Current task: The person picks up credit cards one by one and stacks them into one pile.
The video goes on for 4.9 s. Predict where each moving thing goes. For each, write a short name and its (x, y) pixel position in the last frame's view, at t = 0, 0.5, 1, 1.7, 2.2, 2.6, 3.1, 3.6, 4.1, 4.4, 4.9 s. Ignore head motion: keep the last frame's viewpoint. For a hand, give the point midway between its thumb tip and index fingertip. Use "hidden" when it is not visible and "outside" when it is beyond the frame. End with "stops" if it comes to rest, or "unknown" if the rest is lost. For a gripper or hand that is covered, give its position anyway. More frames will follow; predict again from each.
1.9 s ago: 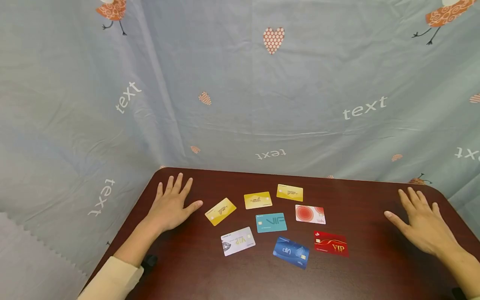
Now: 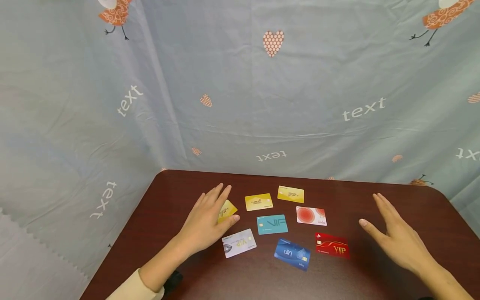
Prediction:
left hand: (225, 200) (240, 207) (248, 213) (257, 223) (260, 231) (265, 235) (270, 244) stops
right hand: (354, 205) (340, 212) (327, 223) (313, 244) (305, 253) (301, 253) (299, 257) stops

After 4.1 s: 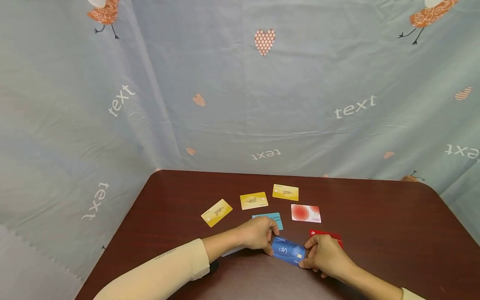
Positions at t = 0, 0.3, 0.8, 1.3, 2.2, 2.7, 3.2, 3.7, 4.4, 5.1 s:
dark blue VIP card: (288, 251) (288, 251) (287, 251) (288, 251) (288, 251) (289, 252) (289, 253) (288, 259) (285, 274) (283, 286)
left hand: (265, 245) (266, 245) (266, 245) (265, 245) (266, 247) (266, 247) (266, 243) (264, 250) (259, 267) (257, 280)
right hand: (292, 256) (291, 255) (291, 257) (289, 255) (289, 255) (290, 254) (291, 251) (290, 253) (286, 266) (285, 278)

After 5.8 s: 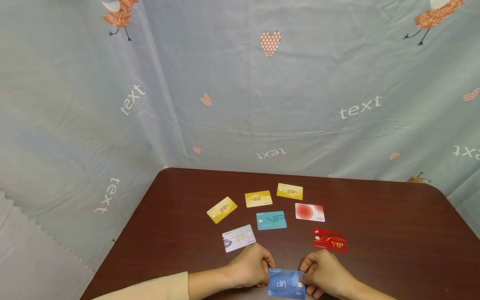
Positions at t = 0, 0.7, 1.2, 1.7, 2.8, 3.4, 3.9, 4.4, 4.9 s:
left hand: (260, 276) (259, 275) (259, 275) (259, 276) (235, 240) (215, 233) (209, 229) (212, 231) (215, 236)
right hand: (289, 277) (289, 277) (289, 277) (289, 277) (283, 243) (269, 235) (255, 228) (246, 227) (240, 229)

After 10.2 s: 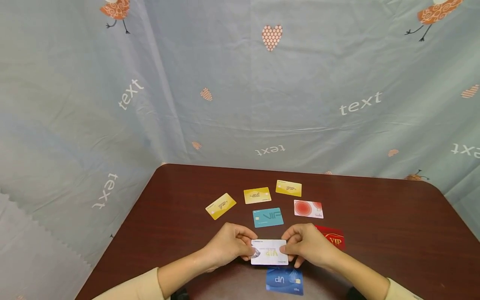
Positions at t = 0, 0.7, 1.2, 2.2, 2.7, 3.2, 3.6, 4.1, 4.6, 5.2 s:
white VIP card: (269, 252) (279, 264) (284, 270) (285, 276) stops
left hand: (248, 246) (257, 256) (261, 263) (260, 268) (259, 268) (259, 268) (258, 268) (259, 268) (264, 252) (271, 230)
right hand: (269, 245) (278, 256) (283, 263) (286, 271) (287, 272) (287, 272) (287, 273) (287, 272) (295, 258) (312, 245)

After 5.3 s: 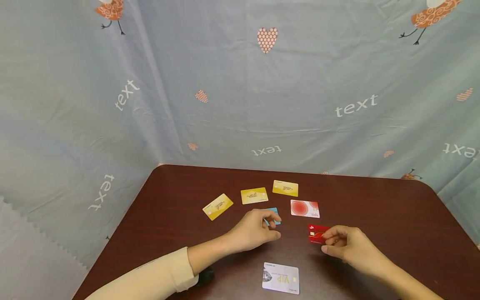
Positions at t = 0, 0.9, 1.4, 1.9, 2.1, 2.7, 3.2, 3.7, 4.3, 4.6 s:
left hand: (271, 228) (293, 222) (298, 224) (301, 232) stops
right hand: (311, 243) (329, 234) (332, 233) (328, 236) (326, 236) (326, 238) (325, 238) (326, 238) (324, 232) (323, 231)

